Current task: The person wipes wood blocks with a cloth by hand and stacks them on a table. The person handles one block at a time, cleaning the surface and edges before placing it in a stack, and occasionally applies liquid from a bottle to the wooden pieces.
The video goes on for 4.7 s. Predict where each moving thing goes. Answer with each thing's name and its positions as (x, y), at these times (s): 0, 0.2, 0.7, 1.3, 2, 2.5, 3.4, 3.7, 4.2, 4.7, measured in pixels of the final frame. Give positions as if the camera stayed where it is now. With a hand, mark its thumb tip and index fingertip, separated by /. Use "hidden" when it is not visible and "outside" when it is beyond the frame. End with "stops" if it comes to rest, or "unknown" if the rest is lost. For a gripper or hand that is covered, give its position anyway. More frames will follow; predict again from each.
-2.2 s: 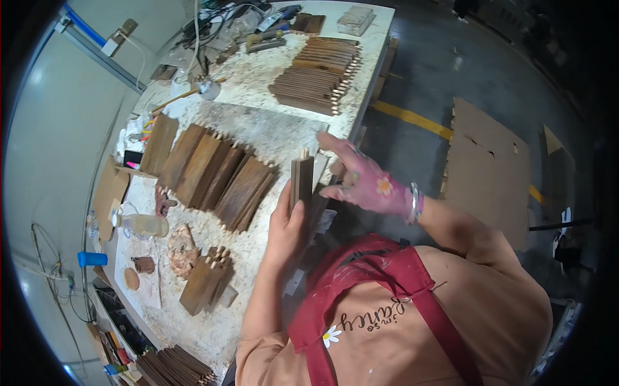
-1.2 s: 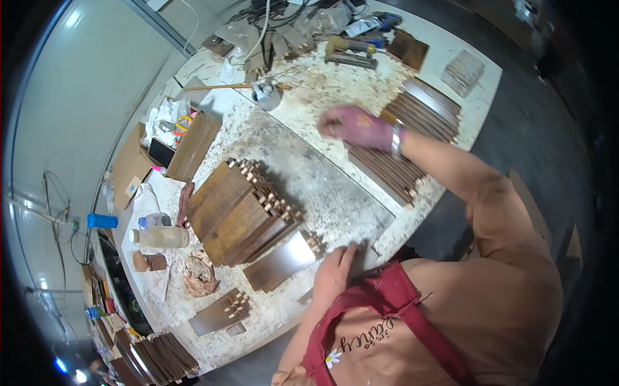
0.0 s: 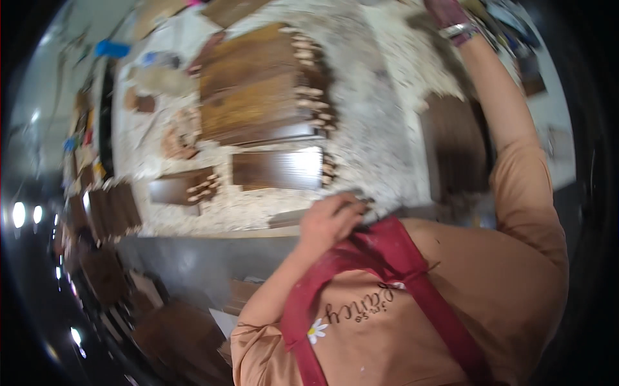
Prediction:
small white glue bottle: (407, 31) (434, 69) (388, 209) (375, 210) (378, 207) (380, 209) (391, 209) (389, 208) (410, 198) (417, 200)
left hand: (357, 218)/(359, 208) (353, 213)/(349, 210) (337, 211)/(333, 209) (337, 211)/(334, 212) (339, 210)/(336, 210) (341, 209)/(338, 209) (342, 220)/(342, 213) (342, 219)/(343, 212) (340, 221)/(346, 209) (334, 222)/(351, 209)
right hand: outside (438, 65)/(428, 37) (392, 216)/(380, 196) (392, 211)/(375, 199) (397, 208)/(377, 195) (394, 208)/(376, 195) (398, 211)/(386, 194) (395, 207)/(383, 196) (403, 201)/(394, 181) (407, 204)/(398, 172)

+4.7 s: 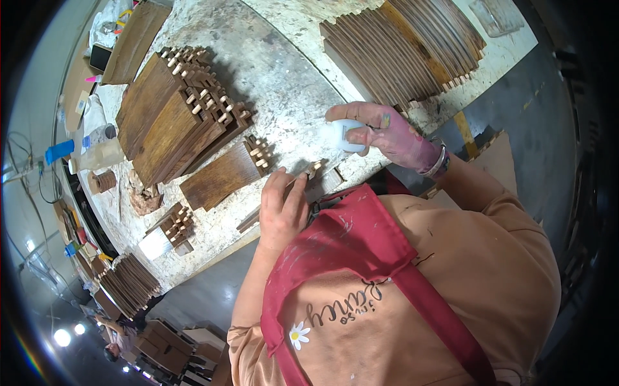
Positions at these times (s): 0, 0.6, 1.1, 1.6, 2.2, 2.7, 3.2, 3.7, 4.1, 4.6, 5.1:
brown wooden slat with dowels: (278, 200) (275, 203) (279, 199) (259, 190) (255, 200) (210, 267) (160, 277) (149, 268) (145, 255) (162, 235) (163, 233)
small white glue bottle: (348, 135) outside outside outside outside hidden hidden hidden hidden hidden hidden
small sanding block: (183, 248) (183, 248) (183, 248) (183, 248) (183, 248) (183, 248) (183, 248) (188, 241) (189, 248) (171, 250) (160, 233)
left hand: (297, 195)/(303, 176) (304, 198)/(312, 172) (305, 201)/(290, 179) (257, 212)/(243, 197) (252, 220)/(213, 199) (203, 266)/(187, 244) (155, 285)/(152, 278) (143, 274)/(139, 262) (136, 258)/(134, 244) (164, 239)/(149, 220) (170, 243)/(153, 218)
right hand: (347, 144)/(328, 117) (285, 3)/outside outside outside (242, 149)/(222, 120) (193, 254)/(203, 243) (198, 269)/(192, 255) (199, 249)/(187, 235) (199, 253)/(194, 242) (171, 260)/(178, 234) (158, 243)/(169, 220)

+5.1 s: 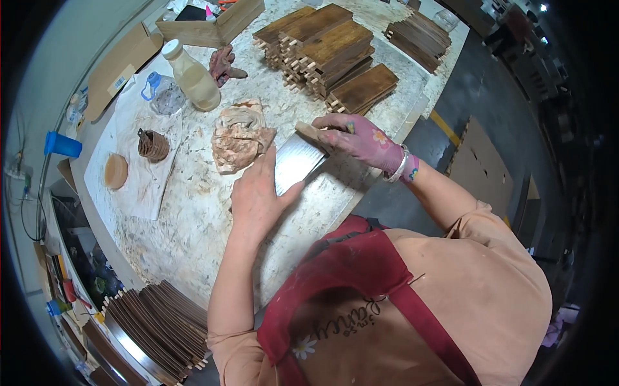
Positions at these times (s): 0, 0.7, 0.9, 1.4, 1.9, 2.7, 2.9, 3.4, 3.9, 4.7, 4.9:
brown wooden slat with dowels: (283, 172) (286, 172) (286, 172) (284, 178) (281, 178) (271, 187) (268, 189) (262, 195) (278, 178) (272, 189) (272, 189)
small sanding block: (313, 134) (317, 136) (315, 132) (349, 163) (272, 222) (245, 222) (247, 226) (247, 139) (263, 125) (282, 103) (244, 137)
stained peach cloth: (241, 136) (241, 136) (241, 136) (241, 136) (241, 136) (241, 136) (241, 136) (241, 136) (241, 136) (241, 136) (228, 137)
left hand: (294, 185)/(270, 149) (295, 185)/(269, 149) (293, 186)/(269, 149) (275, 169)/(265, 144) (273, 161)/(272, 149) (322, 181)/(306, 156) (326, 186)/(307, 163) (320, 205)/(283, 171) (284, 222)/(246, 188) (246, 168)/(237, 137) (238, 158)/(233, 140)
right hand: (321, 136)/(316, 129) (328, 146)/(323, 126) (326, 141)/(321, 122) (359, 180)/(351, 157) (297, 221)/(275, 222) (276, 219)/(247, 221) (268, 212)/(243, 222) (260, 145)/(247, 129) (271, 139)/(266, 115) (302, 109)/(281, 99) (261, 136)/(248, 129)

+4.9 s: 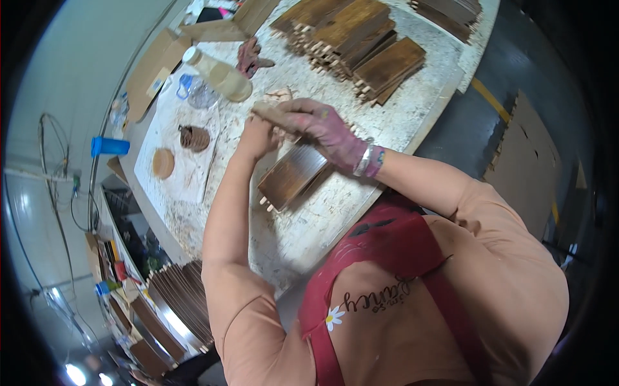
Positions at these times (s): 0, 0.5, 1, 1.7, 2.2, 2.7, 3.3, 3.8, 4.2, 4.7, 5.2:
brown wooden slat with dowels: (295, 174) (319, 148) (297, 166) (297, 145) (323, 172) (320, 148) (321, 145) (290, 174) (291, 189) (286, 169) (282, 175)
small sanding block: (276, 117) (296, 95) (288, 104) (380, 57) (363, 108) (365, 115) (372, 148) (285, 167) (269, 185) (295, 126) (301, 126)
stained peach cloth: (271, 116) (294, 164) (255, 173) (253, 183) stops
left hand: (281, 135)/(276, 118) (294, 206)/(299, 177) (253, 193)/(237, 178) (272, 168)/(268, 155) (328, 186)/(318, 145) (332, 168)/(299, 136) (334, 165)/(302, 133) (340, 165)/(337, 146) (345, 163)/(338, 141) (293, 194)/(291, 181) (249, 196)/(243, 184)
right hand: (290, 116)/(281, 109) (311, 102)/(302, 96) (306, 100)/(293, 99) (398, 60)/(379, 56) (376, 110)/(368, 101) (375, 116)/(367, 109) (376, 158)/(371, 136) (311, 174)/(290, 164) (290, 172)/(272, 178) (303, 134)/(296, 116) (312, 127)/(308, 114)

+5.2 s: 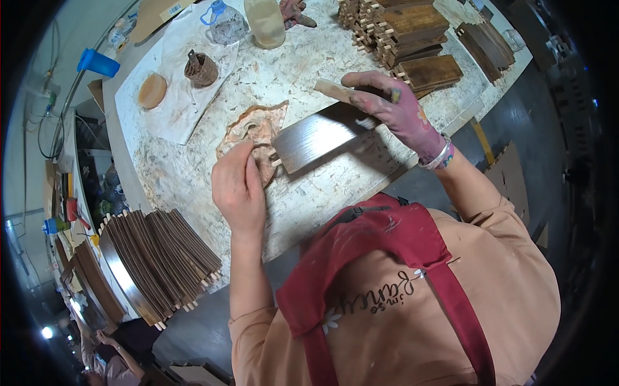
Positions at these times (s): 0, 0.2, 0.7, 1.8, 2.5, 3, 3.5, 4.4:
brown wooden slat with dowels: (322, 137) (318, 140) (315, 140) (196, 207) (202, 216) stops
brown wooden slat with dowels: (404, 109) (404, 109) (404, 109) (404, 109) (379, 110) (346, 126) (354, 124) (306, 140)
small sanding block: (338, 93) (346, 92) (332, 88) (404, 88) (384, 104) (318, 165) (420, 109) (270, 99)
stained peach cloth: (253, 133) (252, 145) (260, 153) (262, 159) stops
left hand: (249, 157)/(246, 142) (257, 149)/(252, 135) (254, 142)/(252, 142) (214, 213)/(191, 212) (342, 144)/(338, 113) (315, 119)/(317, 111) (318, 120)/(316, 104) (370, 151)/(359, 119)
right hand: (356, 97)/(345, 83) (364, 94)/(345, 86) (351, 87)/(327, 82) (424, 88)/(407, 83) (391, 118)/(389, 101) (336, 182)/(324, 165) (423, 128)/(425, 106) (292, 104)/(275, 91)

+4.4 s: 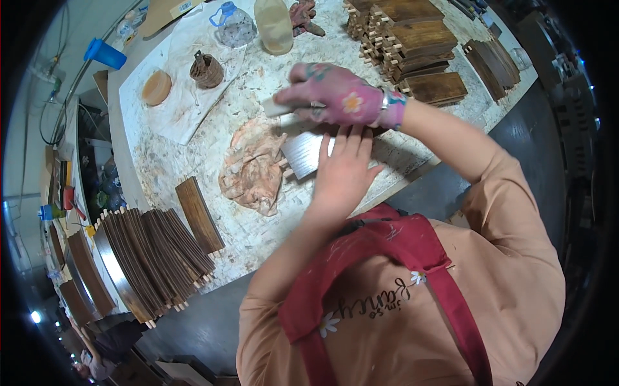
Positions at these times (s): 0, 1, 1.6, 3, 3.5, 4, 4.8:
brown wooden slat with dowels: (311, 151) (329, 141) (324, 147) (343, 131) (312, 135) (327, 126) (338, 135)
small sanding block: (279, 105) (341, 89) (295, 150) (259, 187) (316, 132) (367, 88) (415, 114)
stained peach cloth: (253, 166) (244, 204) (249, 204) (258, 92) (355, 106) (315, 83) (315, 83)
left hand: (372, 165)/(364, 132) (298, 188)/(286, 170) (366, 182)/(353, 156) (258, 111)/(271, 83) (362, 101)/(362, 95) (303, 121)/(304, 92) (326, 142)/(322, 109)
right hand: (300, 112)/(285, 98) (351, 97)/(341, 85) (320, 147)/(291, 146) (273, 201)/(261, 177) (249, 177)/(245, 162) (378, 104)/(360, 96) (423, 126)/(413, 116)

